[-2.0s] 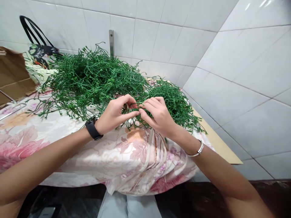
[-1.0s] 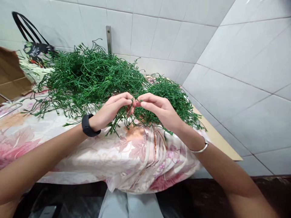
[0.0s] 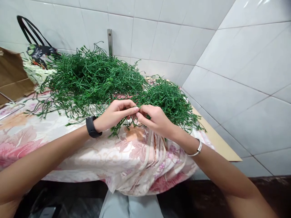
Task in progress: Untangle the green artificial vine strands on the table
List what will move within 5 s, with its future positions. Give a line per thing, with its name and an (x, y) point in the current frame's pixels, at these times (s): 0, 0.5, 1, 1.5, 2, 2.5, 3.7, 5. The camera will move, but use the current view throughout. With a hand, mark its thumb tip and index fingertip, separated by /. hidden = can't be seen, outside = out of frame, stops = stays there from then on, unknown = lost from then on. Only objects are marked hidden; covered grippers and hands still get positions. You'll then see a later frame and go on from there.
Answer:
green artificial vine sprig: (126, 121) (126, 124) (126, 126) (132, 118) (126, 126) (116, 124) hidden hidden
left hand: (140, 110)/(137, 114) (140, 109)/(136, 116) (140, 111)/(135, 118) (136, 104)/(136, 105) (140, 109)/(137, 113) (133, 103)/(128, 109) (144, 123)/(153, 98) (106, 77)/(101, 70)
right hand: (136, 114)/(142, 119) (139, 115)/(139, 124) (140, 114)/(150, 123) (141, 106)/(148, 118) (143, 107)/(153, 117) (165, 93)/(170, 113) (138, 112)/(138, 109) (142, 105)/(141, 107)

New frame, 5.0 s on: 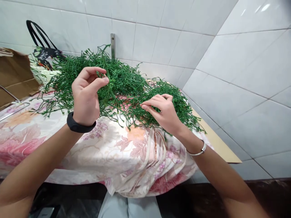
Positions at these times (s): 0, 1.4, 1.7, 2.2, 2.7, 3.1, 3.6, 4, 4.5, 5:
green artificial vine strand: (106, 82) (146, 105) (145, 106) (148, 102) (163, 87) hidden hidden hidden hidden hidden
tangled green vine bunch: hidden hidden hidden hidden hidden (136, 109) (130, 113) (129, 115) (130, 120) (129, 126)
left hand: (110, 78)/(106, 71) (141, 107)/(141, 110) (142, 107)/(141, 112) (145, 101)/(145, 107) (142, 109)/(147, 95) (141, 106)/(142, 100) (133, 103)/(144, 101) (136, 105)/(139, 106) (141, 106)/(136, 112) (140, 111)/(136, 119)
right hand: (143, 106)/(142, 108) (149, 98)/(150, 100) (148, 97)/(148, 103) (152, 94)/(153, 97) (163, 87)/(159, 88) (154, 99)/(149, 90) (157, 97)/(155, 88) (145, 105)/(147, 101) (140, 111)/(140, 110) (141, 115)/(142, 119)

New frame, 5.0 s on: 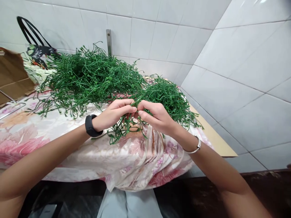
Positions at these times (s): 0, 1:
tangled green vine bunch: (126, 123) (115, 114)
left hand: (137, 108)/(134, 116) (126, 92)/(119, 100)

